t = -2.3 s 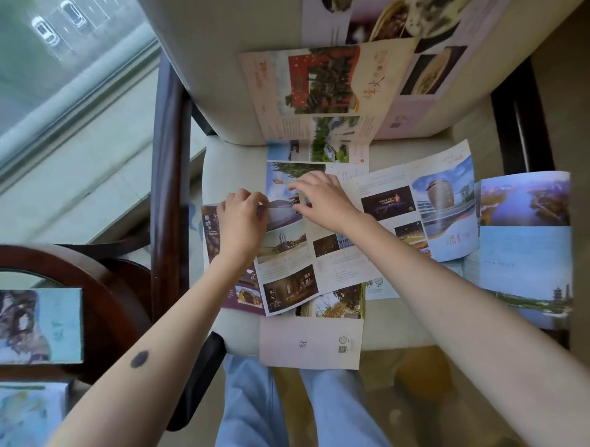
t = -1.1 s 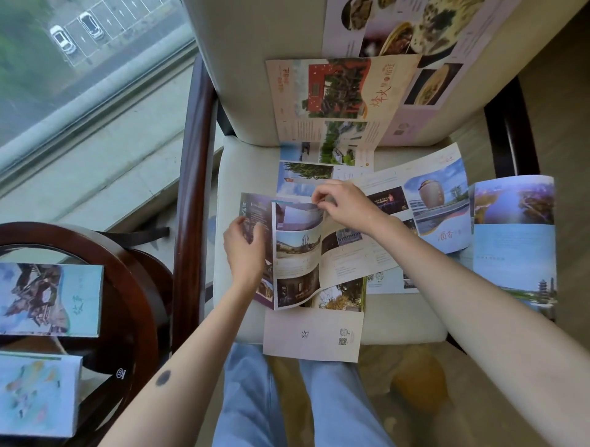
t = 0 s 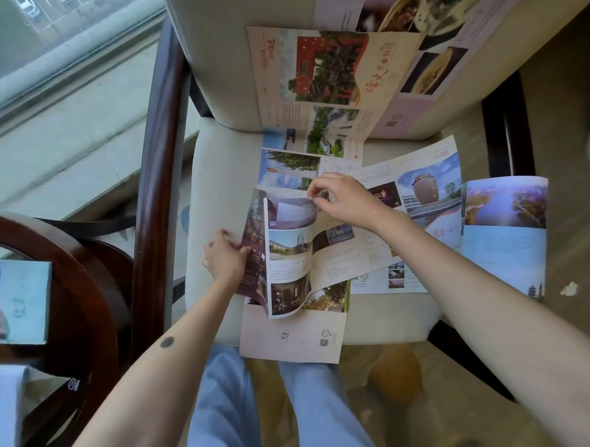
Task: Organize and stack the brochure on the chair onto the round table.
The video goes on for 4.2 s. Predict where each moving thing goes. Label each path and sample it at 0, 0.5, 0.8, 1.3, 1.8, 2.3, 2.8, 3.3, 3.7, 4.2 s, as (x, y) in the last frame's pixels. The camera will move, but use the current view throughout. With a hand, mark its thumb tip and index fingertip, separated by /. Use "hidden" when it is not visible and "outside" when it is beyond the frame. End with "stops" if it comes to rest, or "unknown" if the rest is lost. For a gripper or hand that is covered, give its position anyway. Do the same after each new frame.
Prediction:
pink brochure with wine jar cover: (346, 230) (337, 230) (337, 229) (351, 221) (343, 222) (342, 221) (336, 209) (331, 206) (332, 177) (302, 203)
left hand: (246, 245)/(230, 235) (230, 241)/(231, 241) (221, 246)/(221, 243) (256, 245)/(255, 244) (276, 240)/(263, 228) (260, 236)/(255, 227) (242, 246)/(248, 242) (233, 251)/(239, 247) (228, 261)/(237, 261) (231, 245)/(234, 242)
right hand: (316, 199)/(310, 200) (314, 179)/(304, 177) (311, 166)/(298, 162) (283, 191)/(276, 194) (296, 213)/(285, 206) (310, 215)/(299, 207) (361, 175)/(348, 136) (355, 157)/(349, 160) (364, 125)/(361, 123) (331, 147)/(322, 141)

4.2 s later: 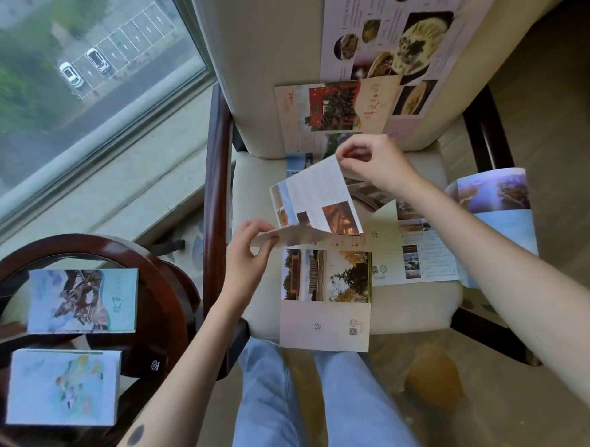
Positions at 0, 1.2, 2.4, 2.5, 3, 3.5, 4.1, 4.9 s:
pink brochure with wine jar cover: (323, 203) (314, 229) (318, 228) (318, 227) (294, 221) (266, 210) (72, 274) (109, 286)
left hand: (274, 238)/(276, 234) (261, 222)/(264, 219) (270, 243)/(281, 242) (272, 240)/(280, 239) (267, 224)/(265, 211) (238, 238)/(243, 228) outside/(1, 318) (49, 347)/(51, 327)
right hand: (339, 161)/(333, 158) (363, 228)/(350, 223) (366, 183)/(353, 179) (358, 185)/(341, 172) (324, 214)/(308, 206) (267, 183)/(248, 182) (24, 341)/(23, 318) (88, 276)/(78, 275)

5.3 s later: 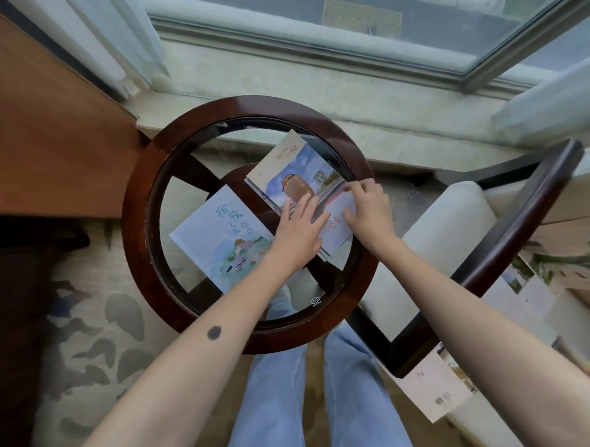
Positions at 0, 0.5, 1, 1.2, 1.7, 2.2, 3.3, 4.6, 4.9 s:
pink brochure with wine jar cover: (302, 189) (300, 194) (304, 192) (309, 207) stops
peach brochure with red monument cover: (518, 300) (518, 300) (518, 300) (518, 300) (518, 300) (496, 295) outside (524, 277) (527, 271)
left hand: (319, 234)/(326, 208) (283, 204)/(276, 179) (369, 209)/(366, 184) (487, 233)/(491, 209) (503, 311)/(496, 294) (465, 311)/(450, 292) outside (485, 290)/(476, 290) (485, 283)/(481, 273)
right hand: (348, 210)/(346, 191) (340, 226)/(343, 204) (409, 208)/(409, 186) (544, 240)/(546, 218) (561, 363)/(560, 350) (509, 361)/(516, 355) outside (530, 353)/(514, 354) (531, 342)/(533, 339)

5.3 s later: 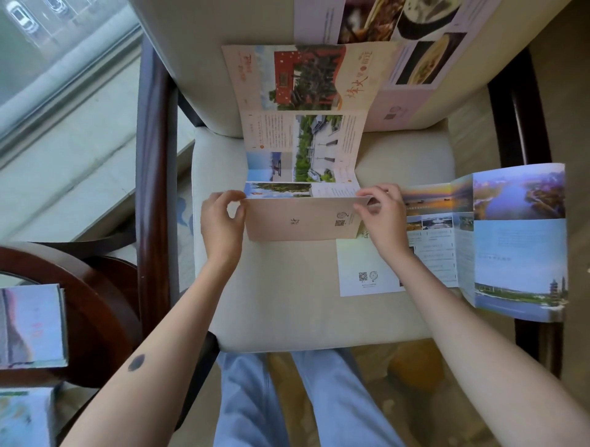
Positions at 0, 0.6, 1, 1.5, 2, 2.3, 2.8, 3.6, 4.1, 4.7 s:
peach brochure with red monument cover: (302, 157) (303, 132) (303, 117) (299, 120) (298, 105) (208, 98) outside outside outside (35, 303)
left hand: (241, 203)/(245, 195) (238, 154)/(237, 150) (243, 125)/(238, 124) (241, 135)/(231, 128) (216, 142)/(184, 120) (48, 179)/(2, 156) outside outside outside outside
right hand: (356, 207)/(357, 195) (357, 151)/(365, 145) (359, 130)/(368, 125) (357, 133)/(372, 125) (380, 144)/(409, 117) (317, 146)/(331, 117) outside outside outside (46, 351)/(43, 348)

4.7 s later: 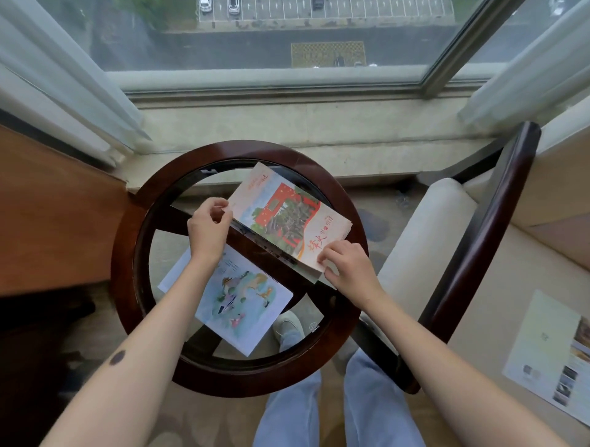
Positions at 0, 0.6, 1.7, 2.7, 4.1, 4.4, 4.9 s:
peach brochure with red monument cover: (289, 219) (285, 215) (275, 222) stops
green and blue landscape brochure: (555, 355) (555, 355) (555, 355) outside outside outside (529, 313)
left hand: (228, 210)/(228, 204) (306, 253)/(310, 228) (364, 215)/(362, 197) (542, 335)/(538, 321) outside (578, 275)/(571, 265) (527, 277)/(521, 265)
right hand: (327, 264)/(321, 260) (317, 253)/(319, 228) (413, 224)/(413, 204) outside/(583, 422) outside (568, 379)/(573, 390) (511, 372)/(504, 371)

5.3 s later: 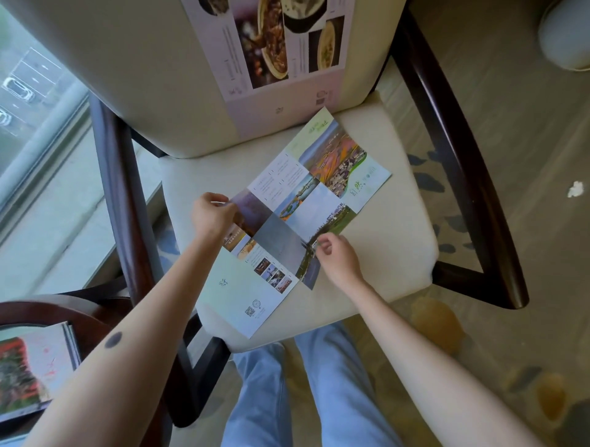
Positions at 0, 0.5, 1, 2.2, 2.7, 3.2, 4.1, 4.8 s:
green and blue landscape brochure: (288, 221) (284, 216) (278, 220) (257, 240) (241, 252) (231, 263) (244, 227) (197, 219)
left hand: (231, 208)/(226, 199) (234, 199)/(231, 191) (234, 203)/(231, 200) (245, 206)/(239, 214) (224, 252)/(221, 255) (226, 305)/(212, 313) (251, 242)/(236, 251) (225, 212)/(229, 214)
right hand: (319, 247)/(318, 240) (333, 215)/(351, 186) (338, 216)/(347, 197) (299, 236)/(296, 227) (299, 240)/(291, 236) (290, 251)/(283, 244) (286, 252)/(286, 244) (255, 229)/(251, 216)

